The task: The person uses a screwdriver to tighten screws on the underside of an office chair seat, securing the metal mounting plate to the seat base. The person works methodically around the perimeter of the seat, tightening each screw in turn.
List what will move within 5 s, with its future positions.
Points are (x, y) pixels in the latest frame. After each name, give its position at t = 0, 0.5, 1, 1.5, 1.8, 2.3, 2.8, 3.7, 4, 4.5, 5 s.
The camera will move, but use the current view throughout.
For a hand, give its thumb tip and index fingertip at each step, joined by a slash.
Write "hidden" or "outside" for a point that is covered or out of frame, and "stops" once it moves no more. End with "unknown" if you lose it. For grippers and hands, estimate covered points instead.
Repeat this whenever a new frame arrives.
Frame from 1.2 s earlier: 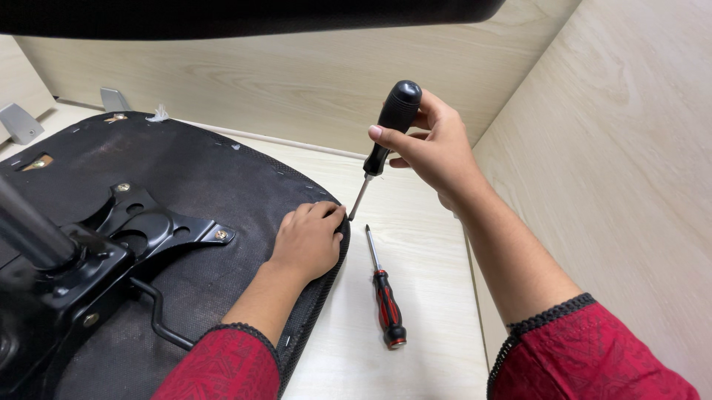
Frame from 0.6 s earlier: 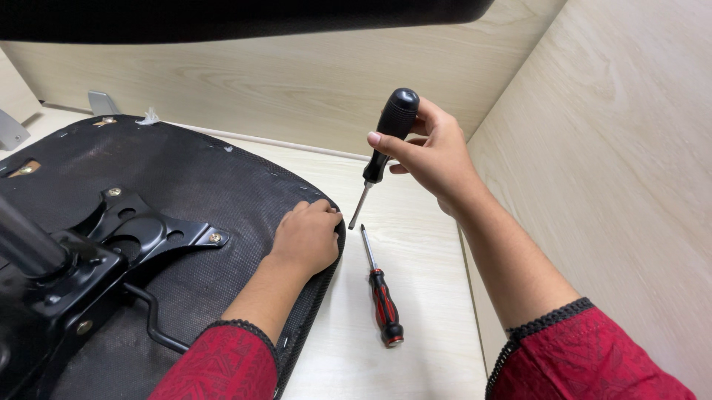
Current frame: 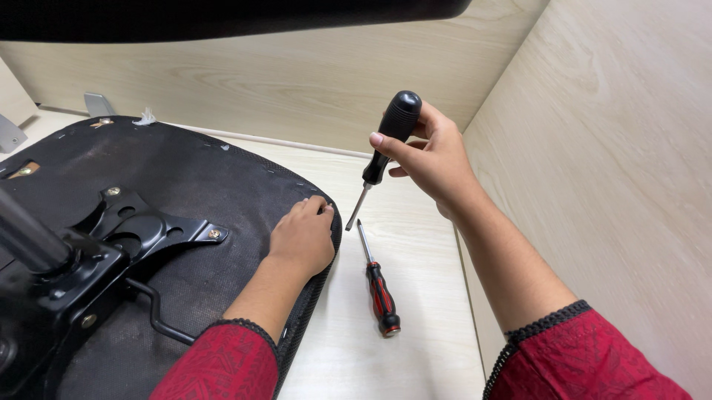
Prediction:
black-handled flathead screwdriver: (385, 151) (388, 164) (375, 198) (374, 250) (365, 267) (353, 264) (355, 270) (320, 293) (319, 296) (305, 310) (323, 318)
black office chair seat with metal base: (128, 253) (110, 266) (65, 312) (25, 376) (18, 371) (41, 356) (25, 357) (51, 347) (59, 335) (71, 327) (64, 328)
left hand: (324, 229)/(331, 212) (325, 259)/(320, 220) (288, 285)/(274, 264) (184, 319)/(168, 288) (159, 336)/(113, 305) (182, 344)/(145, 289) (176, 340)/(137, 286) outside outside outside outside
right hand: (373, 137)/(385, 125) (375, 150)/(390, 138) (361, 189)/(380, 171) (362, 239)/(383, 218) (353, 253)/(375, 233) (343, 250)/(365, 228) (346, 254)/(368, 236) (315, 282)/(333, 254) (311, 287)/(327, 254) (295, 303)/(321, 268) (307, 302)/(339, 287)

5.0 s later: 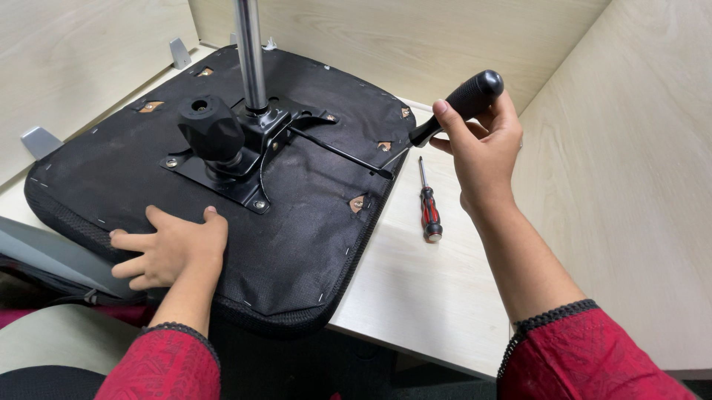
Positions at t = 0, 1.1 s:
left hand: (210, 216)/(152, 216) (236, 219)/(164, 206)
right hand: (438, 102)/(456, 99) (424, 97)/(453, 70)

